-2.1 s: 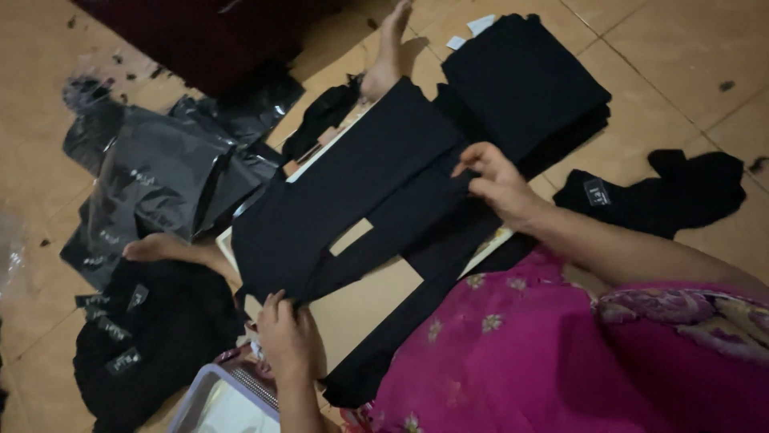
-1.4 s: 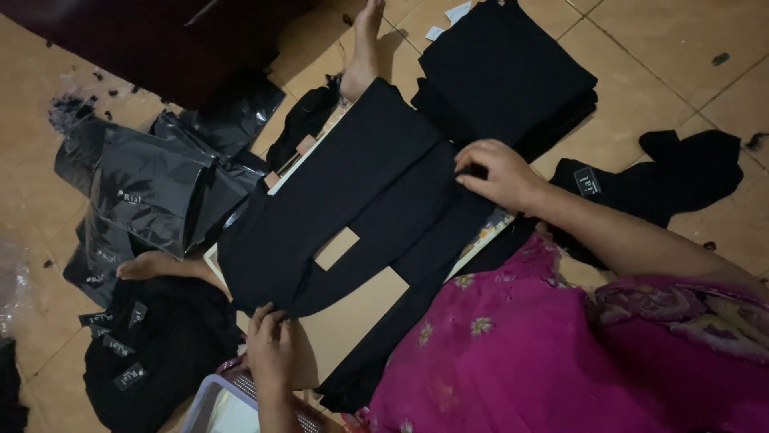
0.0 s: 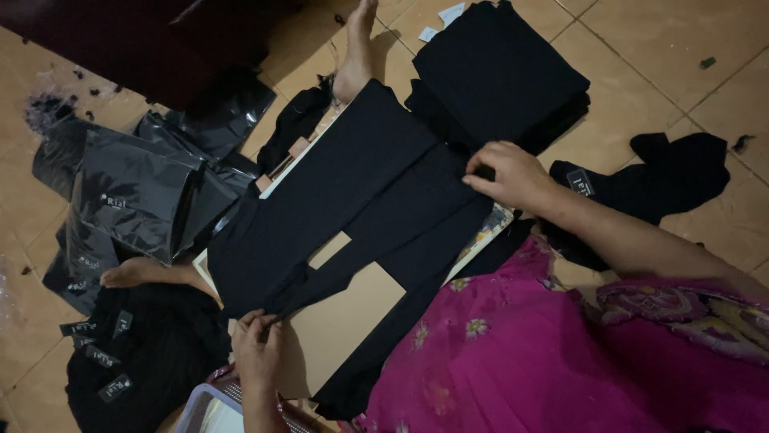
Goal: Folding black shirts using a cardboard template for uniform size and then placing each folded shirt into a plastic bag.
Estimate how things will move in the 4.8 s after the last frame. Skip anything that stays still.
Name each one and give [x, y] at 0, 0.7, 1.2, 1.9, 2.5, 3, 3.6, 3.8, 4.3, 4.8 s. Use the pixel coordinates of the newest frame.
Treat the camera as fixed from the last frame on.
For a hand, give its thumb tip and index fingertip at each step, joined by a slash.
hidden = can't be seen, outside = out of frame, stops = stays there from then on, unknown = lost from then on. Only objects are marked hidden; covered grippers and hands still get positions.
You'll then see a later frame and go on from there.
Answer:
black shirt: [361, 216] [356, 218] [352, 223] [359, 217] [347, 203] [334, 216] [342, 211] [341, 210] [336, 216] [340, 220]
left hand: [277, 328]/[275, 321] [276, 328]/[274, 323] [261, 311]/[255, 308] [321, 395]/[321, 389] [331, 386]/[335, 382] [325, 394]/[333, 398] [300, 386]/[320, 383] [353, 389]/[361, 401] [307, 426]/[321, 410] [268, 410]/[285, 372]
right hand: [470, 182]/[473, 172] [484, 138]/[484, 137] [436, 115]/[437, 112] [353, 329]/[339, 318] [323, 333]/[320, 320] [324, 334]/[321, 315] [316, 344]/[315, 335] [318, 344]/[310, 338] [321, 349]/[317, 339] [433, 225]/[413, 217]

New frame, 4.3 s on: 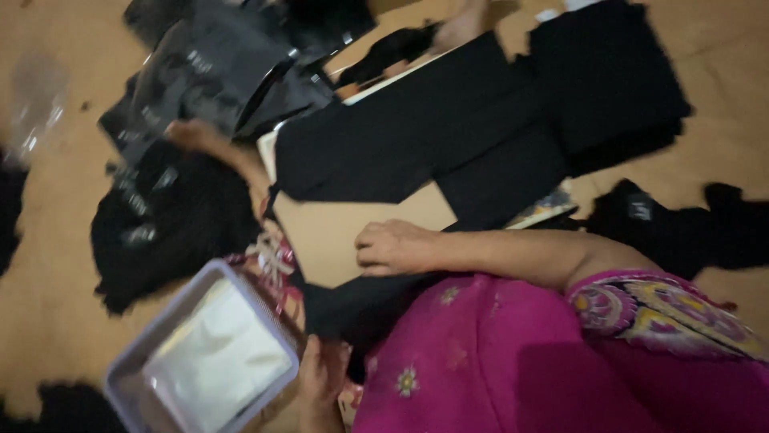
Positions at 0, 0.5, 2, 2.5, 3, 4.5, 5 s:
black shirt: [415, 162] [439, 159] [440, 164] [432, 166] [427, 168] [431, 176] [428, 176]
left hand: [312, 340]/[330, 332] [304, 304]/[332, 277] [306, 278]/[315, 269] [295, 259]/[322, 237] [287, 261]/[309, 241] [290, 266]/[311, 264] [310, 314]/[324, 304]
right hand: [369, 272]/[369, 261] [521, 203]/[504, 188] [582, 126]/[586, 107] [386, 285]/[398, 277] [427, 196]/[412, 182] [564, 120]/[567, 100] [431, 256]/[420, 242]

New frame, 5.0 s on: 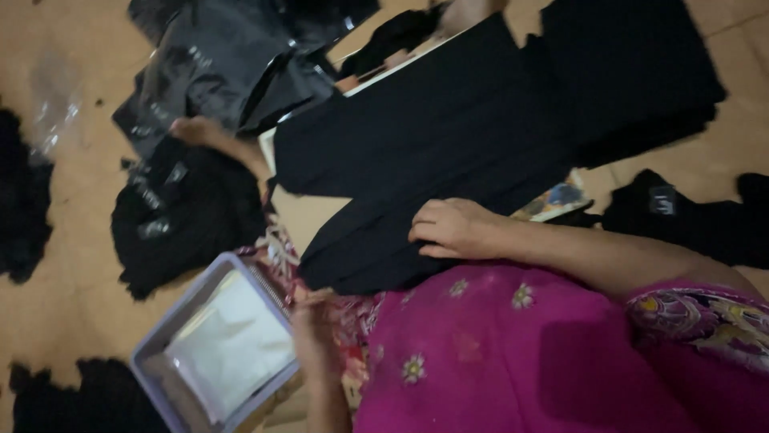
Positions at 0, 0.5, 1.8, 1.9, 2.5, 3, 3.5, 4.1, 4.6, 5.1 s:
black shirt: [421, 168] [414, 161] [418, 157] [411, 158] [380, 197] [394, 204] [429, 207] [603, 20] outside [667, 35]
left hand: [307, 309]/[321, 299] [369, 292]/[385, 276] [317, 265]/[328, 257] [326, 264]/[337, 257] [363, 252]/[360, 248] [362, 255]/[365, 241] [364, 261]/[372, 248] [368, 248]/[341, 220] [356, 257]/[328, 228] [368, 294]/[359, 281]
right hand: [425, 251]/[413, 237] [411, 235]/[410, 230] [464, 194]/[461, 189] [477, 185]/[473, 177] [376, 238]/[352, 207] [427, 202]/[413, 173] [479, 178]/[471, 174] [691, 26]/[675, 25] outside [592, 148]/[600, 119]

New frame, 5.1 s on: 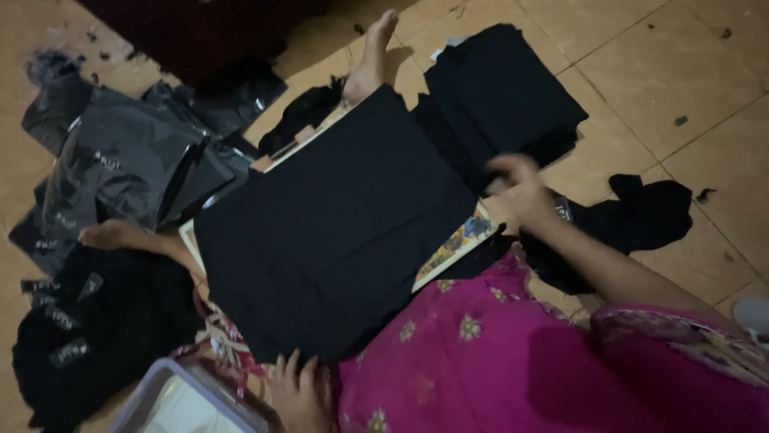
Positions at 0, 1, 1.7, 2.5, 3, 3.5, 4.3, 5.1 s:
black shirt: [336, 229] [358, 241] [359, 246] [368, 266] [368, 277] [374, 257] [282, 168] [361, 226]
left hand: [327, 372]/[314, 361] [277, 378]/[268, 370] [321, 376]/[313, 386] [323, 410]/[330, 411] unknown
right hand: [495, 191]/[495, 166] [465, 251]/[440, 224] [482, 241]/[455, 223] [498, 225]/[482, 215] [525, 239]/[512, 235] [533, 165]/[514, 153] [489, 79]/[463, 47] [531, 187]/[524, 184]

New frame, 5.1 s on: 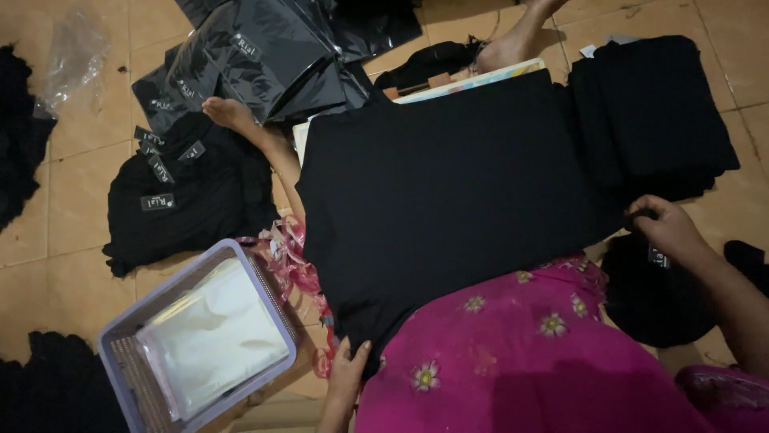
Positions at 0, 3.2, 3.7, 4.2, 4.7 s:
brown cardboard template: hidden hidden hidden [161, 357] [322, 216]
right hand: [636, 224]/[628, 217] [612, 198]/[603, 191] [628, 187]/[620, 179] [544, 189]/[532, 179] [507, 236]/[483, 184]

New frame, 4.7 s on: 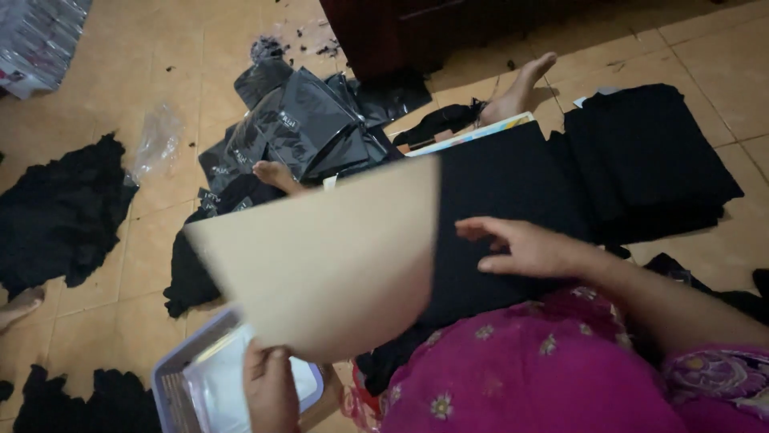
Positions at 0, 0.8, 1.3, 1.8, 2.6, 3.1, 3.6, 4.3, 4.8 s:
black shirt: [487, 204] [487, 204] [487, 204] [487, 204] [474, 208] [475, 204] [487, 222] [498, 209] [513, 234]
brown cardboard template: [324, 259] [442, 287] [432, 231] [421, 231] [422, 253] stops
left hand: [281, 356]/[285, 343] [349, 342]/[357, 326] [283, 302]/[271, 278] [404, 246]/[383, 218] [405, 255]/[382, 224] [405, 256]/[381, 224] [409, 258]/[385, 226] [380, 258]/[370, 241] [362, 266]/[370, 241]
right hand: [486, 262]/[462, 218] [501, 265]/[499, 258] [485, 209]/[483, 198] [469, 213]/[467, 200] [378, 139]/[394, 138] [381, 135]/[389, 136] [369, 127]/[377, 103] [433, 299]/[395, 298] [511, 147]/[498, 132]

